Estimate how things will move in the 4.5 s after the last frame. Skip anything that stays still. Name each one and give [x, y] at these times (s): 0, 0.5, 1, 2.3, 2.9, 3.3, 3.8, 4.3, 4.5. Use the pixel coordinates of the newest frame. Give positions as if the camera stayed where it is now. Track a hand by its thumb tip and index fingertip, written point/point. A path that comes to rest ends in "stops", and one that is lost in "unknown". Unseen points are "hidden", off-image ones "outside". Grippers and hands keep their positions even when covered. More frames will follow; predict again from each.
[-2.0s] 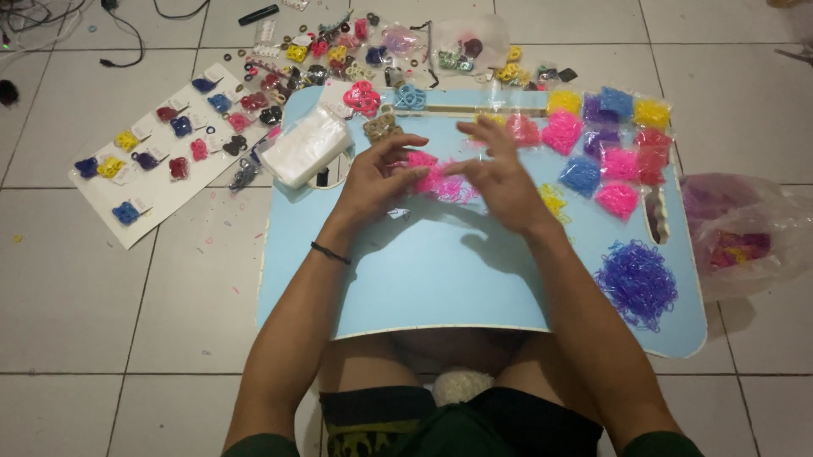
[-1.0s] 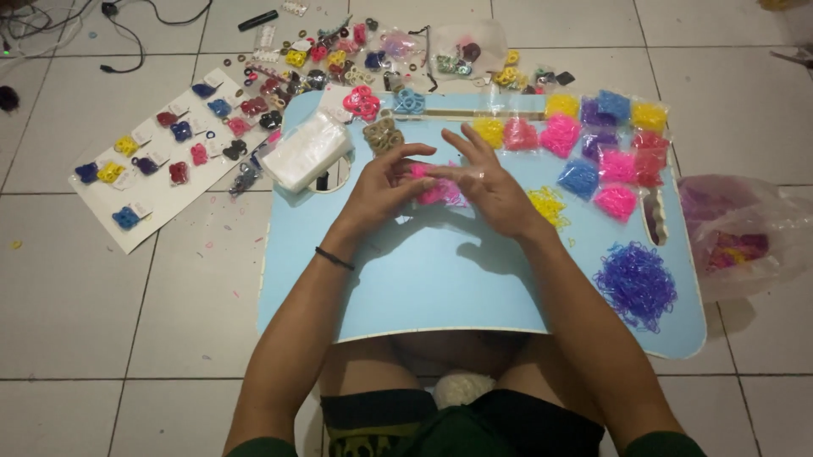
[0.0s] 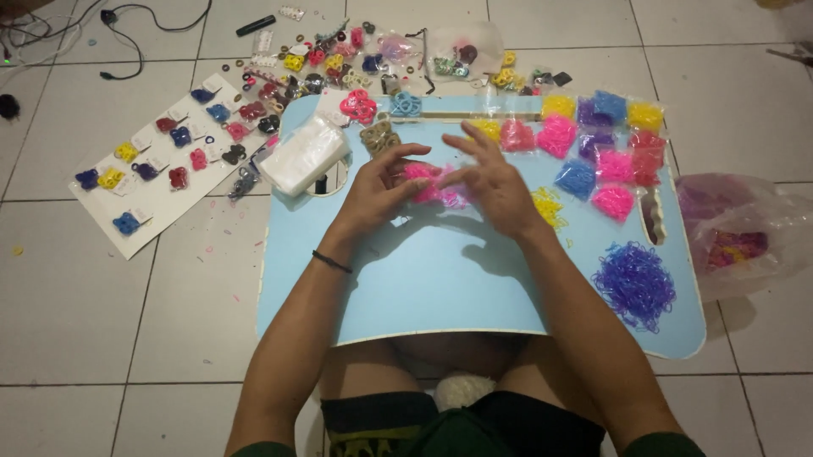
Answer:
right hand: [467, 171]/[438, 185] [446, 185]/[433, 178] [488, 146]/[472, 158] [472, 160]/[475, 155] [485, 164]/[468, 168] [466, 180]/[438, 189] [458, 183]/[433, 187] [458, 183]/[436, 175] [462, 178]/[444, 175]

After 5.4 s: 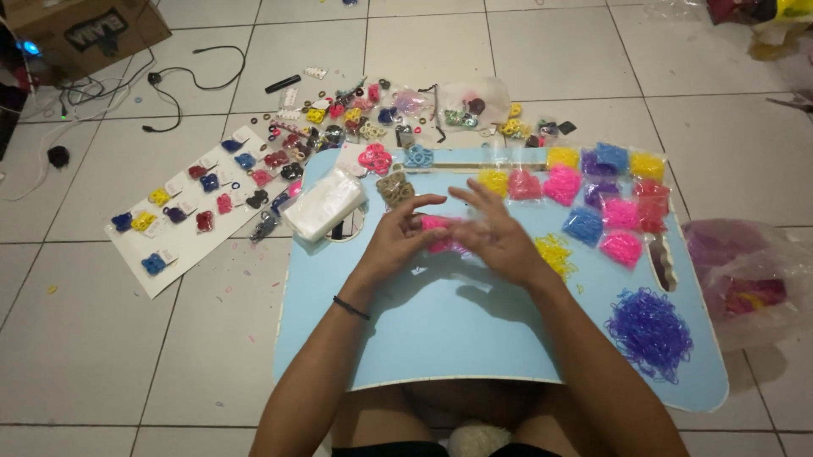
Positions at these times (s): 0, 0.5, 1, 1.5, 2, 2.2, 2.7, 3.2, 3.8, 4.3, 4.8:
small clear plastic bag of pink rubber bands: [438, 232] [444, 230] [448, 231] [427, 213] [424, 210] [426, 213] [440, 226] [425, 212] [426, 212] [440, 224] [448, 229]
pile of loose pink rubber bands: [467, 247] [467, 247] [467, 247] [467, 247] [464, 236] [474, 241] [474, 241] [461, 241] [484, 250] stops
left hand: [446, 237]/[446, 197] [445, 236]/[446, 206] [447, 235]/[448, 213] [427, 214]/[424, 193] [424, 213]/[420, 193] [428, 218]/[425, 196] [442, 231]/[441, 208] [427, 217]/[421, 195] [426, 216]/[421, 195] [440, 231]/[439, 208] [445, 234]/[446, 211]
right hand: [454, 236]/[445, 236] [462, 226]/[445, 222] [471, 220]/[449, 218] [483, 212]/[481, 208] [477, 221]/[477, 216] [493, 200]/[493, 197] [491, 209]/[458, 221] [470, 241]/[474, 223] [484, 215]/[488, 211] [488, 211]/[479, 200] [500, 208]/[461, 217]

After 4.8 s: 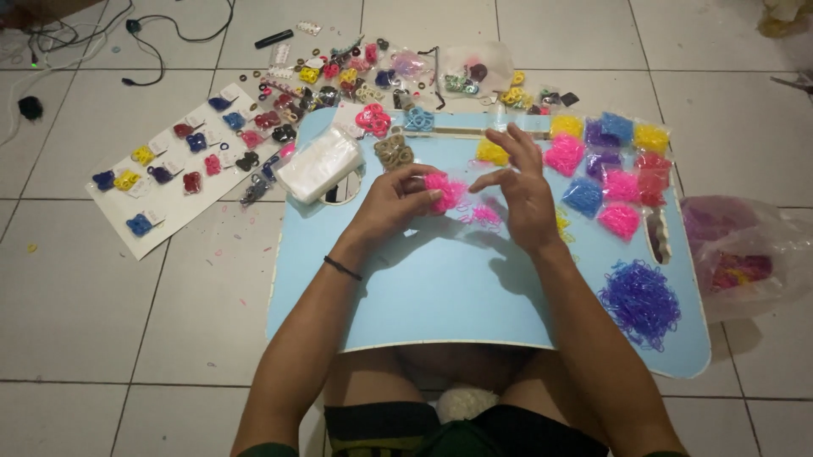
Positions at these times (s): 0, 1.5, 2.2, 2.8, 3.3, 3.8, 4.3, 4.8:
small clear plastic bag of pink rubber bands: [443, 192] [415, 165] [418, 163] [427, 174] [435, 182] [440, 190] [442, 198] [437, 188]
left hand: [440, 196]/[441, 174] [410, 168]/[405, 144] [411, 168]/[407, 144] [426, 181]/[422, 155] [431, 189]/[430, 162] [437, 197]/[440, 168] [438, 201]/[442, 172] [434, 194]/[434, 166]
right hand: [500, 168]/[459, 178] [446, 210]/[446, 206] [451, 220]/[448, 217] [503, 163]/[519, 152] [495, 171]/[488, 150] [491, 181]/[477, 140] [487, 184]/[467, 146] [529, 159]/[508, 137]

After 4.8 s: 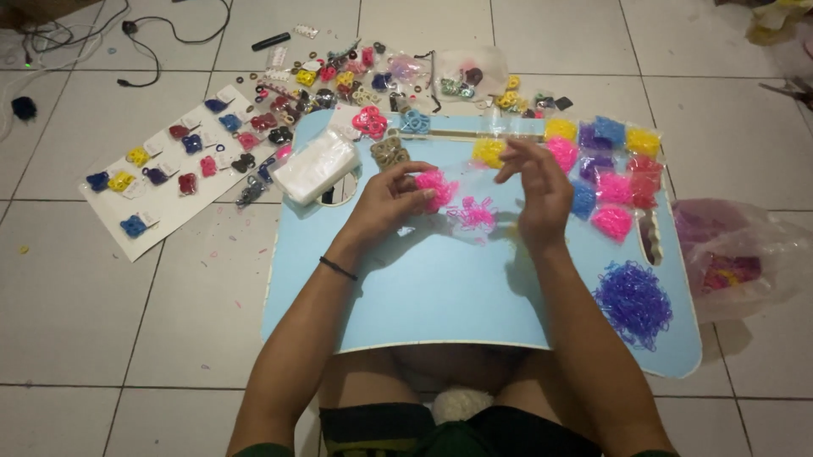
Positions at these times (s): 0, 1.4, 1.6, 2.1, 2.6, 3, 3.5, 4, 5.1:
small clear plastic bag of pink rubber bands: [436, 189] [428, 177] [413, 164] [411, 162] [410, 163] [412, 166] [425, 178] [435, 185] [441, 206]
left hand: [433, 195]/[432, 168] [425, 183]/[422, 155] [410, 170]/[404, 143] [405, 167]/[397, 140] [404, 167]/[398, 140] [408, 168]/[403, 141] [422, 186]/[418, 157] [430, 194]/[429, 165] [438, 212]/[445, 178]
right hand: [528, 161]/[506, 139] [501, 164]/[494, 150] [469, 201]/[465, 188] [442, 225]/[439, 219] [452, 227]/[450, 220] [456, 229]/[448, 221] [491, 180]/[512, 162] [491, 176]/[494, 164] [478, 196]/[472, 144]

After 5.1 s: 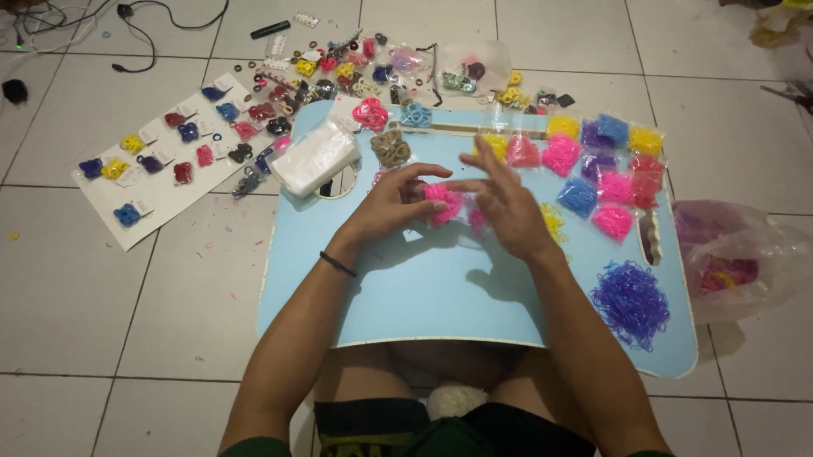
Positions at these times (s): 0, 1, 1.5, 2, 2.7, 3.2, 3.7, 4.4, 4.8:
small clear plastic bag of pink rubber bands: [443, 202] [440, 196] [436, 189] [436, 197] [439, 205] [439, 200] [430, 186] [433, 190] [439, 200]
right hand: [482, 192]/[476, 140] [481, 193]/[468, 151] [529, 166]/[510, 147] [471, 189]/[442, 192] [468, 198]/[436, 197] [478, 188]/[452, 205] [479, 203]/[486, 195] [494, 171]/[498, 167] [479, 190]/[450, 199]

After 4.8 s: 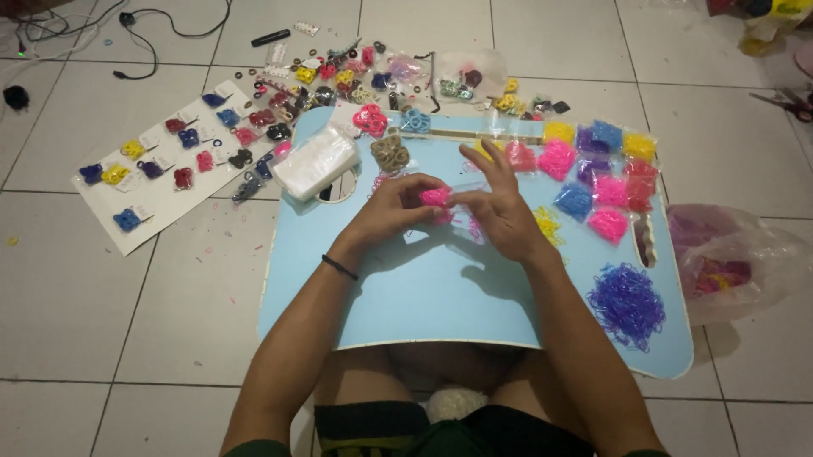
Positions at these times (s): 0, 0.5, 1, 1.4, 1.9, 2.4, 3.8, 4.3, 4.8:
small clear plastic bag of pink rubber bands: [437, 202] [439, 205] [432, 191] [427, 184] [436, 196] [432, 187] [411, 168] [429, 185] [443, 199]
left hand: [442, 219]/[447, 192] [442, 222]/[449, 193] [438, 207]/[437, 182] [432, 196]/[428, 172] [442, 211]/[441, 188] [439, 201]/[435, 174] [418, 179]/[410, 153] [434, 198]/[431, 173] [439, 216]/[443, 189]
right hand: [476, 191]/[447, 201] [487, 197]/[451, 201] [491, 201]/[493, 192] [485, 199]/[486, 194] [493, 173]/[488, 167] [489, 193]/[491, 194] [468, 219]/[466, 210] [496, 174]/[498, 167] [498, 179]/[479, 180]

